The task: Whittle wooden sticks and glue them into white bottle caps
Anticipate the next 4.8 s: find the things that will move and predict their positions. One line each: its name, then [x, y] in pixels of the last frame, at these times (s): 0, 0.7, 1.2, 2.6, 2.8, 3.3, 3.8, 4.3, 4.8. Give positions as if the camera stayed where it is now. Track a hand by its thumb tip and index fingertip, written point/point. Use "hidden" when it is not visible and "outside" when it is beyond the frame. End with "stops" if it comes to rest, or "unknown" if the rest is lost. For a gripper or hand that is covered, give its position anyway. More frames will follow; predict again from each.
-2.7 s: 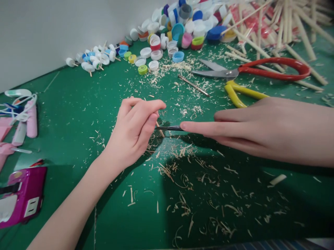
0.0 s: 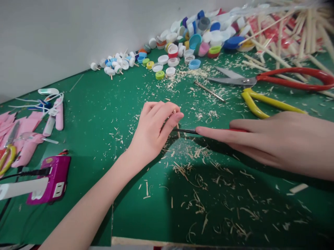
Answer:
short wooden stick: [177, 125] [177, 123] [178, 125] [178, 124] [176, 124] [175, 122] [174, 123] [172, 118] [165, 118]
red-handled craft knife: [206, 133] [205, 139] [209, 133] [210, 139] [208, 137] [208, 139] [206, 136] [206, 130] [211, 134]
left hand: [182, 114]/[179, 120] [180, 115]/[179, 121] [177, 115]/[178, 122] [178, 117]/[184, 115] [176, 115]/[180, 118] [174, 115]/[177, 117] [174, 114]/[177, 117] [169, 110]/[173, 120] [160, 106]/[164, 116]
right hand: [237, 142]/[201, 127] [233, 141]/[193, 133] [241, 136]/[201, 127] [236, 141]/[198, 132] [240, 139]/[199, 130] [235, 143]/[197, 133] [232, 139]/[195, 129] [230, 138]/[198, 123] [232, 139]/[198, 128]

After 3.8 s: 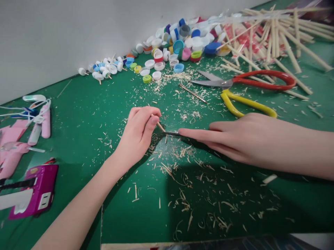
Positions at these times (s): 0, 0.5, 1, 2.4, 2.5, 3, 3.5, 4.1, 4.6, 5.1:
short wooden stick: [158, 124] [156, 120] [149, 120] [155, 126] [156, 127] [157, 127] [156, 126] [158, 128] stops
red-handled craft knife: [189, 135] [188, 130] [193, 133] [188, 139] [187, 135] [187, 141] [187, 138] [189, 134] [188, 142] [186, 135]
left hand: [156, 116]/[161, 119] [152, 113]/[157, 122] [142, 109]/[148, 118] [152, 116]/[158, 123] [153, 116]/[159, 124] [157, 118]/[159, 125] [158, 117]/[160, 124] [159, 118]/[159, 126] [158, 119]/[160, 127] [156, 118]/[160, 126]
right hand: [211, 137]/[178, 129] [209, 136]/[181, 123] [210, 137]/[181, 128] [210, 141]/[178, 133] [211, 140]/[178, 130] [209, 143]/[177, 134] [214, 141]/[179, 133] [210, 141]/[177, 129] stops

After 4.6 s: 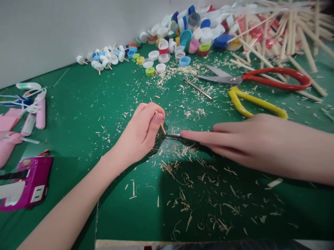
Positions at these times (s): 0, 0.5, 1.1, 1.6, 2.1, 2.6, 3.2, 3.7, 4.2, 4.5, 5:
red-handled craft knife: [192, 140] [190, 132] [192, 131] [194, 127] [191, 128] [194, 126] [193, 130] [193, 128] [193, 129] [194, 129] [192, 126]
right hand: [216, 143]/[181, 130] [217, 140]/[182, 125] [214, 139]/[180, 127] [223, 137]/[189, 121] [218, 136]/[186, 121] [218, 135]/[186, 121] [215, 137]/[182, 123] [219, 138]/[183, 123] [220, 136]/[182, 121] [223, 136]/[184, 122] [222, 133]/[184, 118]

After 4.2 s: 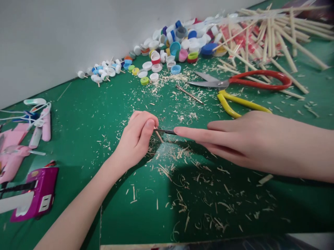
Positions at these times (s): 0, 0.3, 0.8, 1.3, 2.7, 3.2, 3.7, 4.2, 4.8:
red-handled craft knife: [184, 134] [184, 134] [183, 132] [181, 132] [187, 140] [185, 144] [183, 134] [179, 133] [184, 146]
left hand: [152, 120]/[157, 129] [152, 121]/[157, 130] [153, 119]/[159, 127] [151, 118]/[159, 126] [153, 121]/[158, 130] [152, 120]/[160, 126] [148, 119]/[160, 121] [149, 120]/[160, 123] [152, 121]/[161, 126]
right hand: [207, 139]/[174, 128] [210, 140]/[175, 128] [211, 136]/[175, 125] [203, 138]/[171, 127] [217, 140]/[180, 132] [212, 142]/[175, 137] [208, 138]/[176, 128] [205, 141]/[173, 129] [205, 151]/[176, 140]

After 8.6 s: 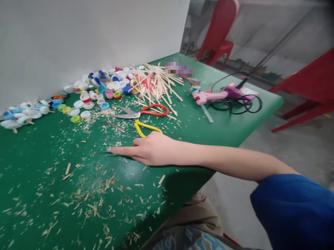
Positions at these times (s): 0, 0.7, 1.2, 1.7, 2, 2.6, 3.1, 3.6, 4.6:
short wooden stick: hidden hidden hidden [84, 163] [86, 163] [93, 161] [94, 149] [83, 152] [99, 144]
red-handled craft knife: [117, 153] [118, 152] [127, 142] [119, 152] [118, 154] [115, 139] [117, 138] [109, 140] [115, 143]
right hand: [131, 155]/[111, 149] [127, 154]/[107, 149] [127, 146]/[108, 135] [126, 156]/[111, 148] [125, 155]/[110, 149] [122, 145]/[110, 132] [123, 144]/[113, 134] [120, 147]/[108, 137] [114, 149]/[119, 142]

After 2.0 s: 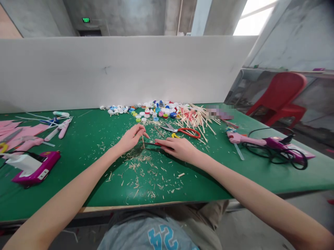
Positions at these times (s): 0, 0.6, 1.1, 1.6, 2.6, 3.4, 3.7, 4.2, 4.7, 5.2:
short wooden stick: [143, 140] [144, 143] [149, 135] [147, 132] [153, 134] [154, 135] [154, 136] [154, 136] [151, 136] [154, 135]
red-handled craft knife: [159, 145] [162, 135] [164, 134] [161, 133] [160, 138] [159, 140] [159, 140] [159, 139] [166, 132] [161, 139]
left hand: [144, 130]/[145, 133] [143, 140]/[136, 142] [150, 138]/[148, 140] [151, 137]/[150, 137] [158, 138]/[155, 141] [158, 138]/[155, 143] [159, 138]/[155, 143] [159, 137]/[156, 143] [158, 137]/[151, 143] [157, 140]/[155, 142]
right hand: [163, 148]/[155, 140] [166, 139]/[160, 131] [166, 139]/[162, 132] [164, 139]/[159, 132] [159, 141]/[161, 140] [159, 142]/[162, 141] [159, 142]/[162, 142] [159, 142]/[162, 142] [167, 135]/[169, 136] [161, 141]/[163, 141]

